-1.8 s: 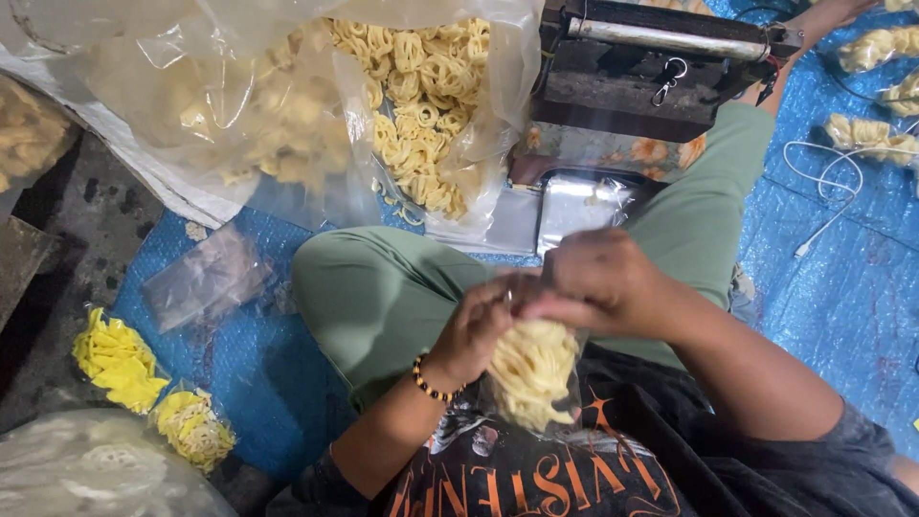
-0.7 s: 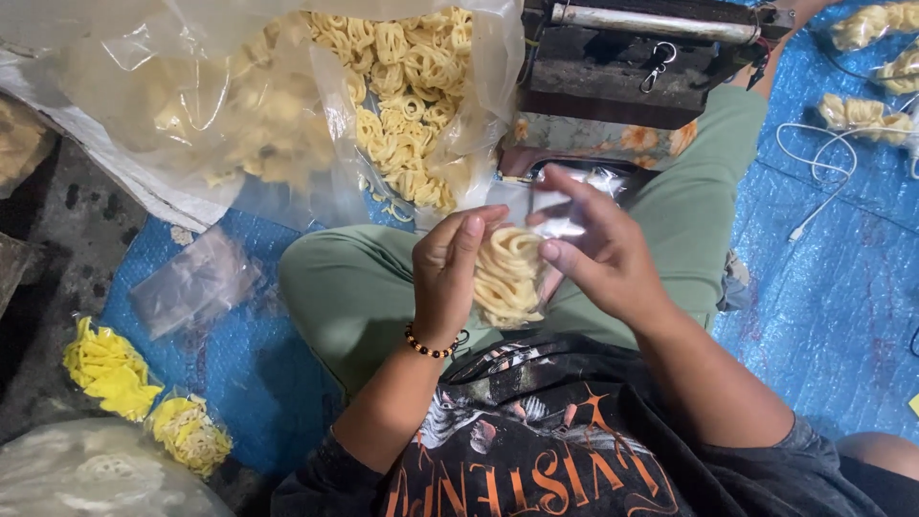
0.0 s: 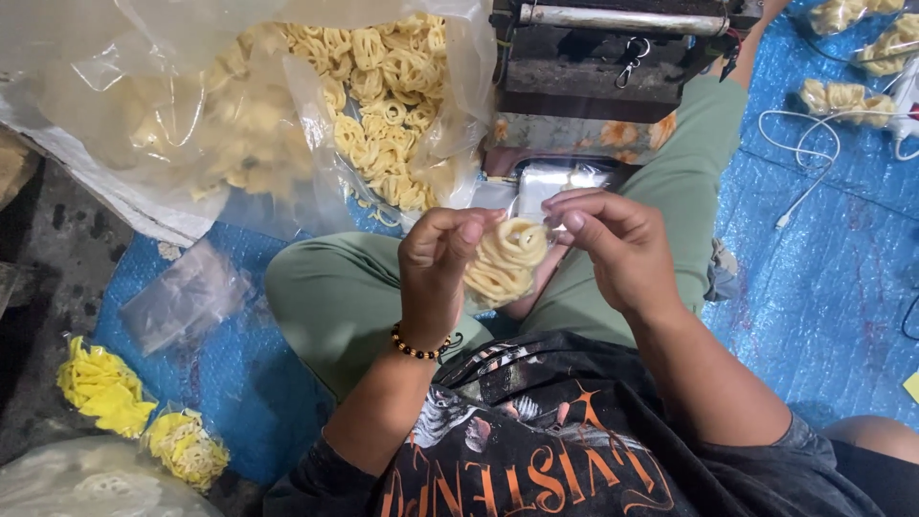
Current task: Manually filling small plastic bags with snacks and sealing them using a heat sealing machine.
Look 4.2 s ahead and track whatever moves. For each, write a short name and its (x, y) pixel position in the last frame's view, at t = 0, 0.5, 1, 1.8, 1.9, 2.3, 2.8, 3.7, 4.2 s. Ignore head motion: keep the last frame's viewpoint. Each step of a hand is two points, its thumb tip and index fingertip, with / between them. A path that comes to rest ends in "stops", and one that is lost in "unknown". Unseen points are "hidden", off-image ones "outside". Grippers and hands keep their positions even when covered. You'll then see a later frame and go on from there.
small clear bag of ring snacks: (507, 258) (533, 255) (584, 217) (608, 118) (609, 118) (610, 119) (589, 216) (545, 455) (557, 273)
left hand: (472, 220)/(489, 220) (486, 210)/(486, 211) (546, 199)/(559, 184) (569, 47)/(571, 45) (569, 47)/(571, 43) (573, 45)/(573, 46) (574, 177)/(580, 177) outside/(508, 494) (394, 315)/(454, 245)
right hand: (564, 215)/(558, 213) (593, 224)/(605, 220) (635, 216)/(638, 215) (682, 52)/(677, 48) (684, 51)/(677, 48) (686, 53)/(679, 52) (624, 175)/(608, 172) (518, 414)/(500, 356) (598, 304)/(572, 265)

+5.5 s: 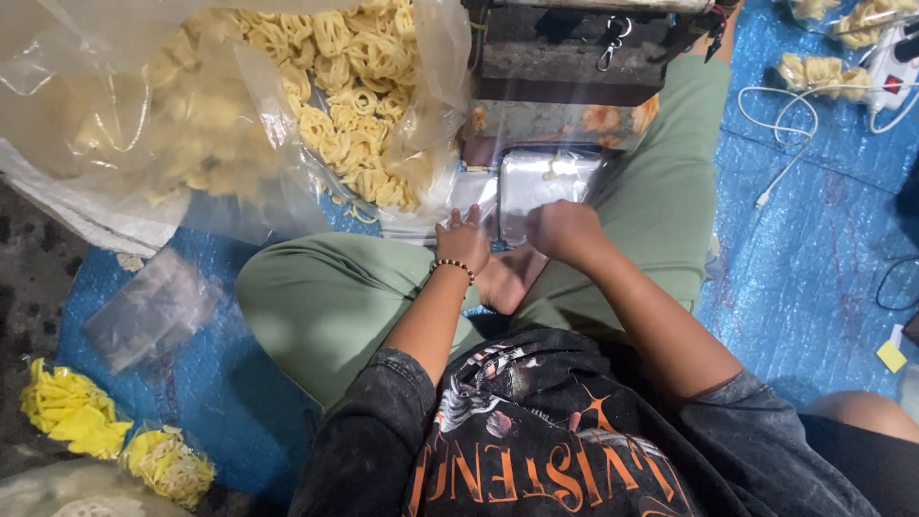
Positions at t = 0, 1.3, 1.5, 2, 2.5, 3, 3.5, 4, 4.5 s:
small clear plastic bag: (538, 201) (535, 265) (499, 277) (377, 280) (378, 283) (379, 278) (412, 223) (436, 231) (436, 251)
grey-blue cloth rag: (714, 261) (757, 243) (719, 265) hidden hidden hidden (662, 298) stops
bunch of yellow ring snacks: hidden hidden hidden hidden (357, 119) (350, 110) (402, 176) (444, 199) (435, 225)
left hand: (488, 236)/(486, 221) (531, 283)/(541, 254) (484, 289)/(487, 258) (365, 295)/(355, 277) (327, 279)/(335, 273) (335, 266)/(347, 269) (412, 216)/(404, 182) (426, 223)/(423, 183) (419, 235)/(427, 214)
right hand: (530, 232)/(531, 227) (795, 242)/(782, 248) (734, 251)/(741, 236) (387, 199)/(376, 179) (356, 168)/(342, 149) (348, 141)/(346, 93) (396, 220)/(375, 166) (451, 247)/(431, 169) (430, 267)/(416, 194)

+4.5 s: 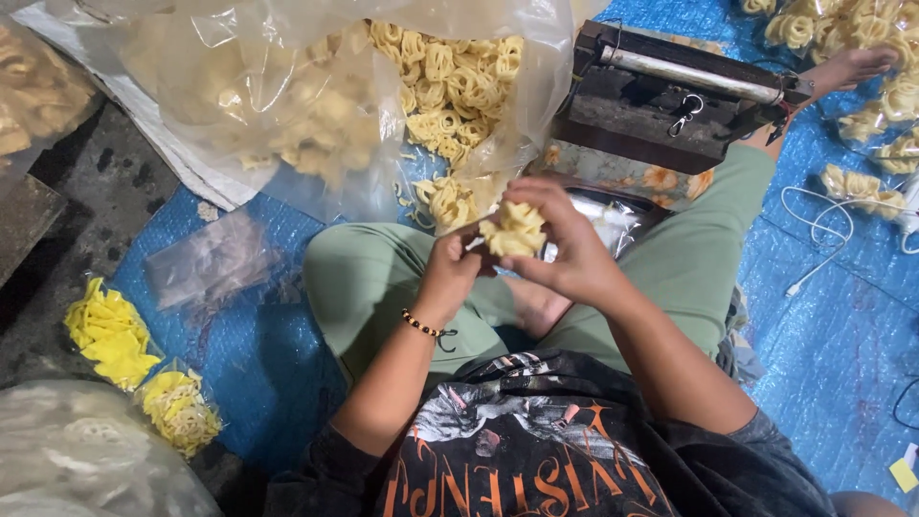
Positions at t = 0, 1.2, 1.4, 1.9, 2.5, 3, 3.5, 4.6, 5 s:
small clear plastic bag: (497, 261) (509, 310) (510, 310) (513, 291) (505, 272) (498, 262) (471, 277) (414, 252) (468, 270)
bunch of yellow ring snacks: (514, 231) (525, 298) (527, 301) (532, 280) (520, 260) (516, 259) (464, 272) (413, 266) (470, 288)
bunch of yellow ring snacks: hidden hidden hidden hidden hidden hidden hidden (439, 151) (475, 230)
left hand: (485, 243)/(495, 225) (494, 311)/(505, 276) (508, 309)/(515, 270) (490, 274)/(504, 258) (492, 279)/(497, 235) (478, 279)/(486, 230) (492, 318)/(512, 262) (422, 300)/(405, 230) (473, 316)/(463, 245)
right hand: (504, 268)/(507, 198) (538, 340)/(512, 267) (536, 339)/(509, 273) (531, 324)/(522, 251) (516, 293)/(505, 238) (532, 278)/(521, 238) (520, 316)/(520, 310) (463, 154)/(443, 129) (493, 230)/(486, 194)

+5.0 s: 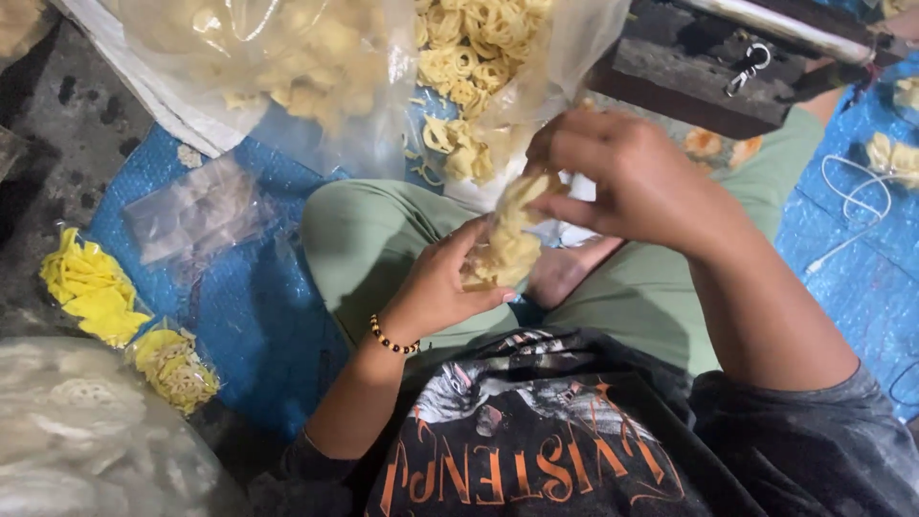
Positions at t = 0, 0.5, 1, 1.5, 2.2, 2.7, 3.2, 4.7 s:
small clear plastic bag: (505, 247) (542, 283) (537, 304) (572, 280) (640, 220) (710, 119) (704, 111) (564, 281)
bunch of yellow ring snacks: (500, 264) (525, 321) (533, 329) hidden hidden (685, 158) (680, 154) hidden
bunch of yellow ring snacks: (523, 204) (546, 262) (539, 293) (574, 276) (641, 217) (725, 94) (717, 88) hidden
left hand: (503, 295)/(496, 216) (535, 294)/(540, 234) (552, 307)/(538, 229) (543, 253)/(552, 243) (585, 218)/(602, 200) (701, 37)/(700, 44) (691, 23)/(684, 28) (567, 231)/(593, 230)
right hand: (543, 204)/(540, 163) (569, 252)/(580, 246) (594, 252)/(585, 222) (620, 259)/(619, 253) (682, 239)/(689, 239) (801, 69)/(799, 66) (793, 57)/(790, 59) (536, 329)/(538, 289)

